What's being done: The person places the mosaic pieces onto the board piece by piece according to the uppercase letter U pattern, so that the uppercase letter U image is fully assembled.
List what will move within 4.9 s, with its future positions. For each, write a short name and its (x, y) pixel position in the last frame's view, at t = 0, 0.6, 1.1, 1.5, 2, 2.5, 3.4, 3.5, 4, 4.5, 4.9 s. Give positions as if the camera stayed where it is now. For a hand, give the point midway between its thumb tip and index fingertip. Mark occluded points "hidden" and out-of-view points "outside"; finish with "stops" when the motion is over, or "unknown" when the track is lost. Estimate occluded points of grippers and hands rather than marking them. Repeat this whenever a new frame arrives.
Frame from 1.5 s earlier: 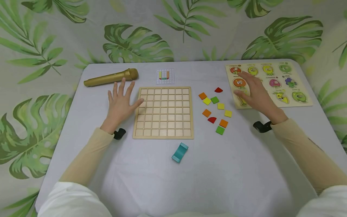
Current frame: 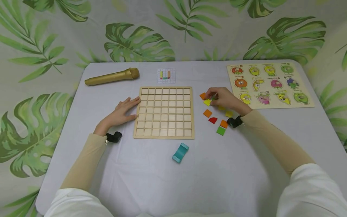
yellow square tile: (207, 102) (207, 103) (200, 99) (177, 94) (154, 96) (151, 97) stops
right hand: (210, 101) (209, 102) (202, 96) (180, 92) (158, 93) (155, 95) (185, 86) (193, 86) (229, 93) (237, 101) (234, 109)

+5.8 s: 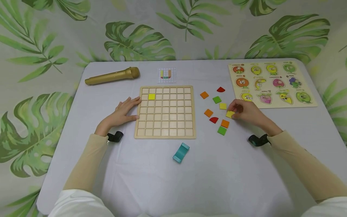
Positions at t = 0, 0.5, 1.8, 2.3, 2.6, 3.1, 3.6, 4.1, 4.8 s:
yellow square tile: (230, 114) (222, 108) (152, 102) stops
right hand: (232, 114) (224, 106) (155, 99) (154, 101) (162, 96) (205, 88) (232, 90) (230, 97) (225, 105)

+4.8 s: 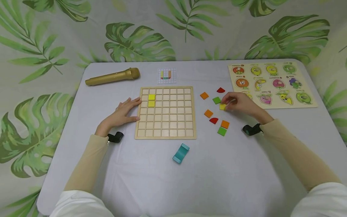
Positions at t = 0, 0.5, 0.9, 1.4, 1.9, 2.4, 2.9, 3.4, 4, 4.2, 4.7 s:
yellow square tile: (222, 107) (223, 107) (216, 104) (185, 103) (158, 107) (151, 110) stops
right hand: (225, 105) (224, 106) (218, 101) (186, 100) (160, 104) (153, 108) (156, 104) (190, 93) (223, 86) stops

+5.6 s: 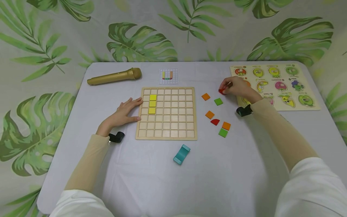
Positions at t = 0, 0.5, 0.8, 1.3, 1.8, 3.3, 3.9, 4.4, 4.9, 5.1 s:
red quarter-circle tile: (222, 91) (206, 94) (188, 98) (160, 110) (151, 117) stops
right hand: (224, 91) (208, 92) (191, 96) (163, 107) (154, 115) (210, 99) (222, 99) (220, 101) stops

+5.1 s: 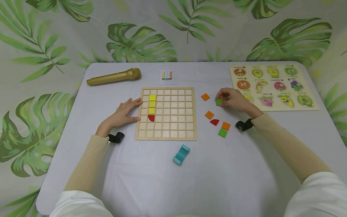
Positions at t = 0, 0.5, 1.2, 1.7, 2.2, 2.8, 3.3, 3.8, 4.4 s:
green square tile: (219, 102) (214, 102) (177, 110) (160, 117) stops
right hand: (220, 101) (214, 100) (179, 108) (163, 114) (161, 115) (189, 108) (219, 110) (225, 118) (222, 130)

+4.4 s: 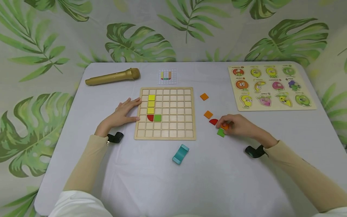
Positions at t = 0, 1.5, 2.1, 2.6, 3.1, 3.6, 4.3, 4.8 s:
green square tile: (221, 132) (190, 117) (167, 117) stops
right hand: (221, 130) (192, 114) (170, 114) (168, 116) (176, 112) (203, 108) (217, 113) (214, 121)

